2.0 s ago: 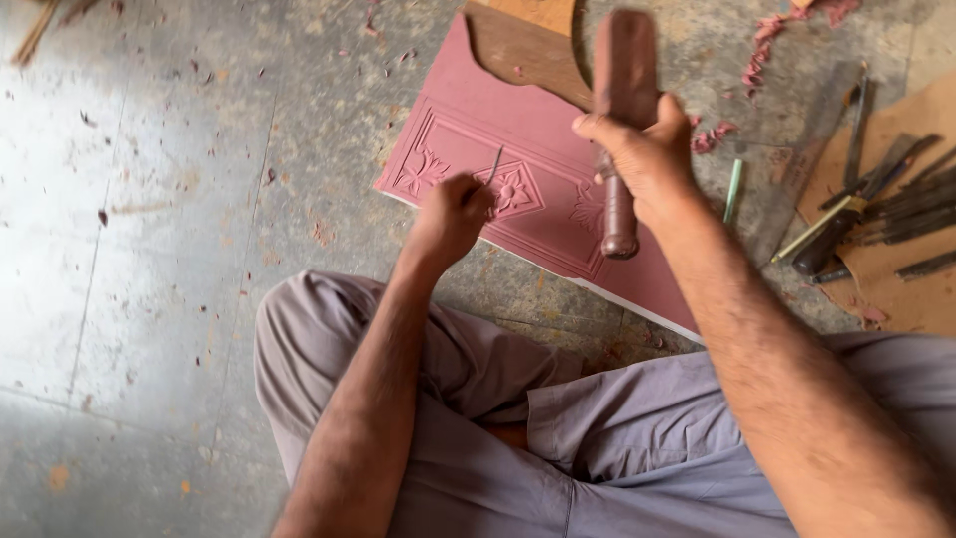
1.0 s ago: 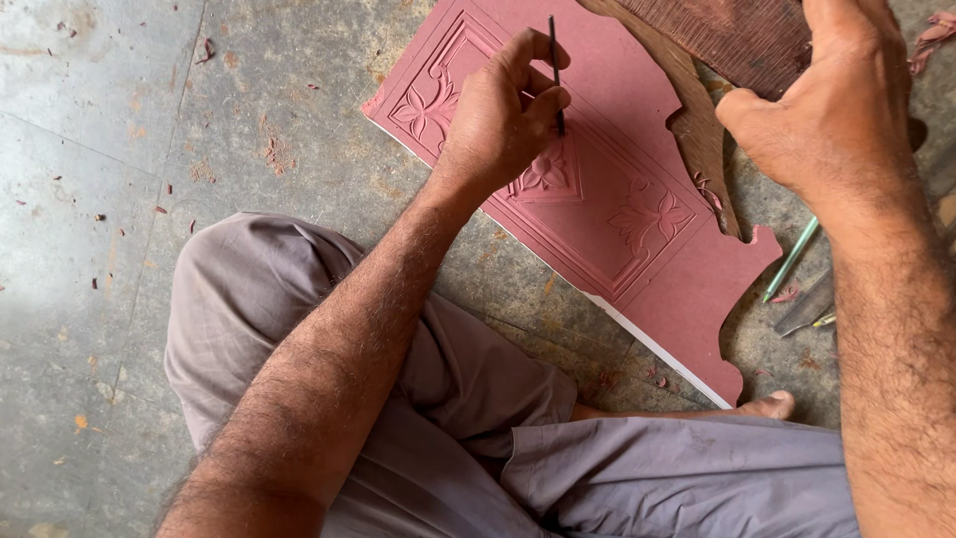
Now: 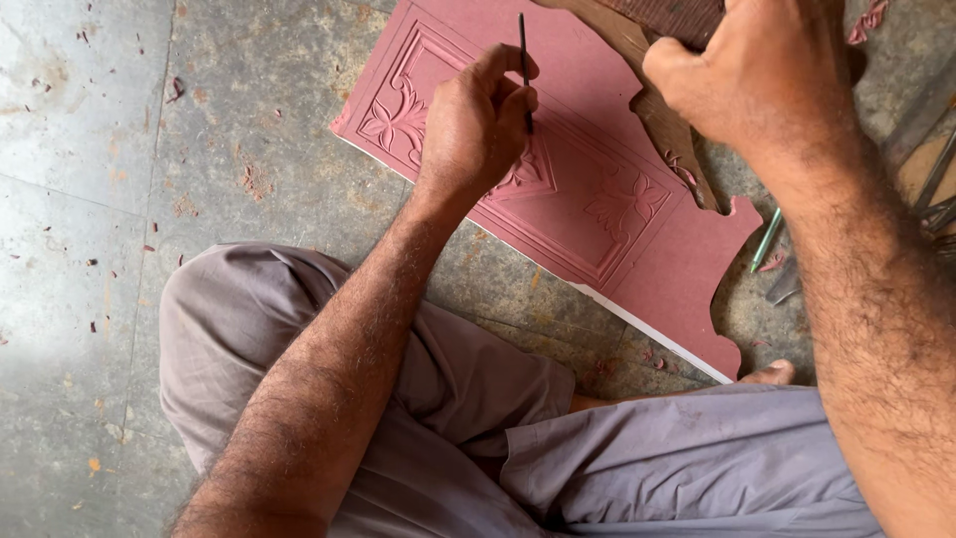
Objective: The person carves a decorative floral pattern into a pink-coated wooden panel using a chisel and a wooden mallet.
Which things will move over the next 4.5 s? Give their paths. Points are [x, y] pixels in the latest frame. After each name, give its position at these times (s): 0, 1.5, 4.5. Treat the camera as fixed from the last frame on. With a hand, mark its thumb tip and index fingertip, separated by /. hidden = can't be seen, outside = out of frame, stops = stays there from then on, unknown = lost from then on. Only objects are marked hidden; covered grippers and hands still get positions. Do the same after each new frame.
thin metal chisel: [526, 72] [532, 81] [531, 91]
flat dark wooden mallet: [702, 18] [695, 23] [664, 3]
left hand: [525, 89]/[531, 74] [533, 93]/[538, 89] [536, 110]/[544, 105]
right hand: [702, 48]/[713, 5] [681, 56]/[708, 26] [656, 55]/outside

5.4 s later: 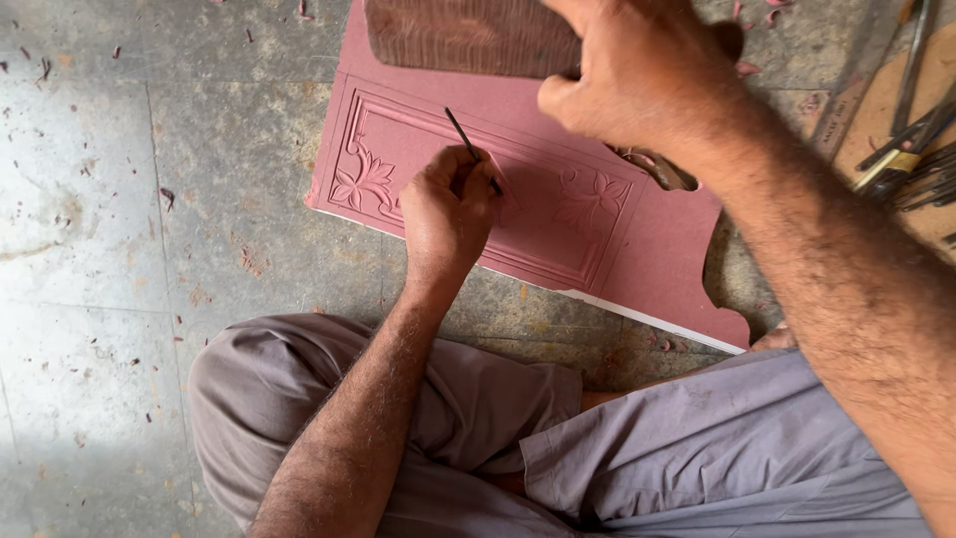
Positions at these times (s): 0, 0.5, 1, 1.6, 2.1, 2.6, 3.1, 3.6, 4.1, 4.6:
thin metal chisel: [474, 151] [470, 148] [471, 153] [476, 153] [478, 161] [477, 159] [465, 195] [534, 218] [510, 197] [508, 177]
flat dark wooden mallet: [545, 36] [556, 30] [546, 47] [547, 52] [547, 60] [548, 62] [606, 30] [758, 150] [746, 200] [695, 178]
left hand: [482, 163]/[490, 160] [479, 161]/[486, 159] [482, 166]/[489, 159] [487, 170]/[492, 162] [485, 176]/[489, 169] [487, 177]/[491, 167] [468, 202]/[471, 205] [524, 249]/[512, 227] [507, 227]/[495, 205] [502, 214]/[486, 189]
right hand: [570, 76]/[545, 11] [574, 61]/[615, 57] [562, 77]/outside [557, 87]/[496, 3] [560, 91]/outside [558, 95]/[504, 11] [617, 81]/outside [740, 202]/[741, 54] [737, 259]/[753, 131] [694, 235]/[712, 122]

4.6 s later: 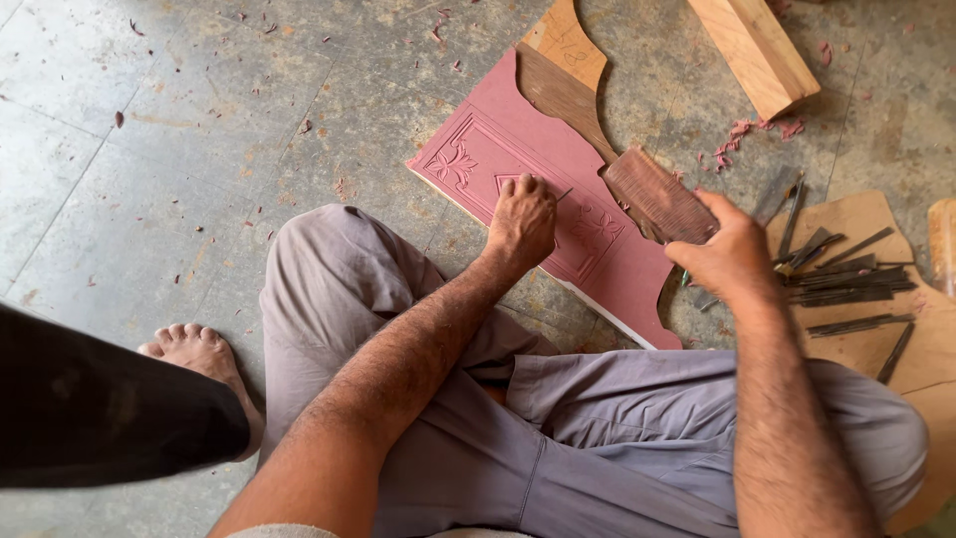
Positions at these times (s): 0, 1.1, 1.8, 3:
thin metal chisel: [556, 202] hidden [489, 146] [499, 152]
flat dark wooden mallet: [681, 217] [701, 209] [564, 103] [567, 109]
left hand: [542, 222]/[535, 205] [594, 265]/[593, 264] [493, 154]/[492, 143] [499, 163]/[500, 155]
right hand: [673, 247]/[696, 193] [681, 206]/[686, 205] [576, 128]/[559, 70] [579, 134]/[562, 73]

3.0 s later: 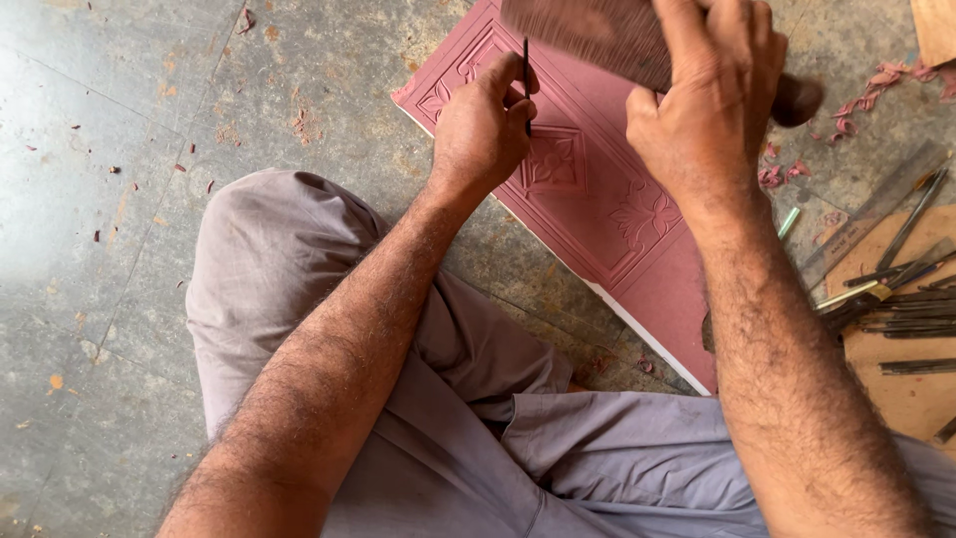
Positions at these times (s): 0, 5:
flat dark wooden mallet: [650, 45] [659, 72]
left hand: [526, 103]/[528, 91] [531, 115]/[532, 115]
right hand: [656, 85]/outside [666, 95]/[676, 69]

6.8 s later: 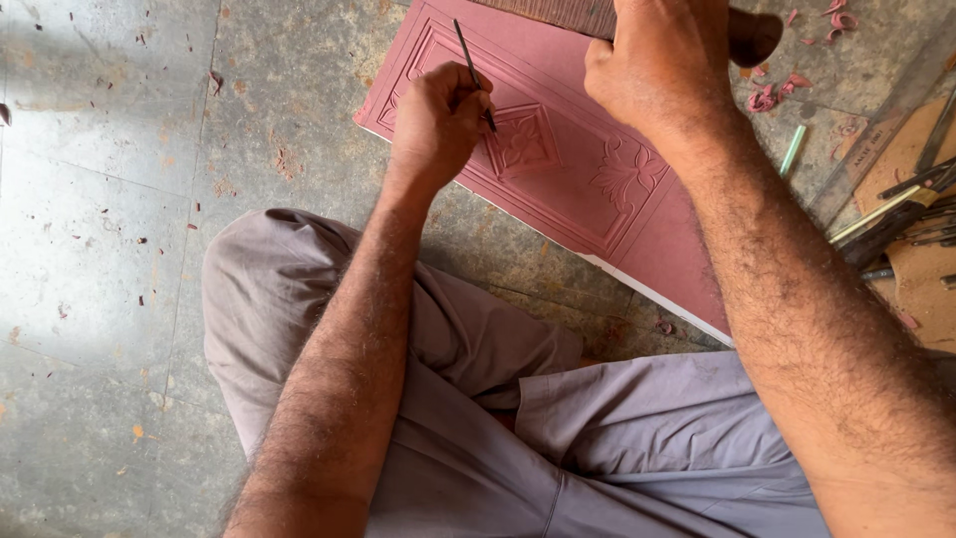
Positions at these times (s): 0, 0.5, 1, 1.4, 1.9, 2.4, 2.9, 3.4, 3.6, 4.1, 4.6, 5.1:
thin metal chisel: [475, 76] [481, 88] [482, 84] [479, 85] [479, 87] [464, 82] [479, 89] [473, 90] [473, 90] [474, 95] [460, 95] [415, 89]
flat dark wooden mallet: [600, 15] [593, 13] [584, 11] [582, 9] [585, 9] [593, 1] [582, 10] [580, 12] [577, 9] [585, 12] [588, 3] [588, 3]
left hand: [479, 94]/[486, 92] [485, 102]/[488, 104] [481, 108]/[486, 108] [479, 109]/[481, 109] [483, 108]/[482, 110] [470, 102]/[473, 98] [472, 112]/[483, 107] [477, 113]/[484, 110] [478, 113]/[484, 111] [478, 117]/[482, 115] [469, 118]/[468, 108] [448, 134]/[440, 104]

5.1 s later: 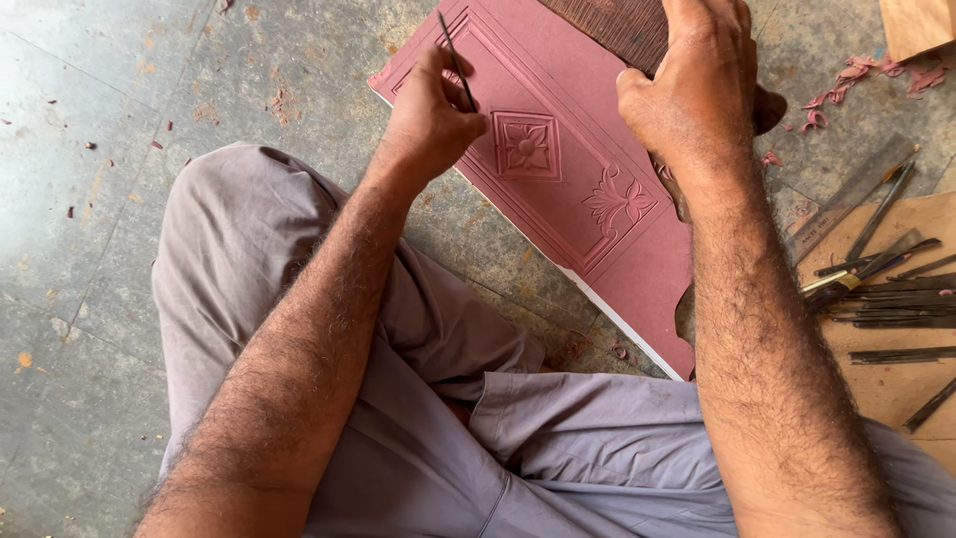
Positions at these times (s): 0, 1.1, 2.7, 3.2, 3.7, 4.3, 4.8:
thin metal chisel: [457, 63] [499, 87] [508, 89] [507, 91] [509, 95] [513, 87] [518, 92]
flat dark wooden mallet: [651, 36] [643, 33] [632, 53] [627, 50] [624, 50] [636, 50] [622, 45]
left hand: [476, 117]/[476, 86] [503, 101]/[504, 85] [500, 105]/[505, 105] [505, 108]/[508, 107] [507, 107]/[509, 105] [510, 106]/[514, 102] [518, 109]/[519, 105]
right hand: [645, 72]/outside [631, 70]/outside [637, 88]/[646, 10] [635, 84]/[641, 38] [633, 86]/[639, 46] [635, 75]/[649, 60] [622, 78]/[635, 5]

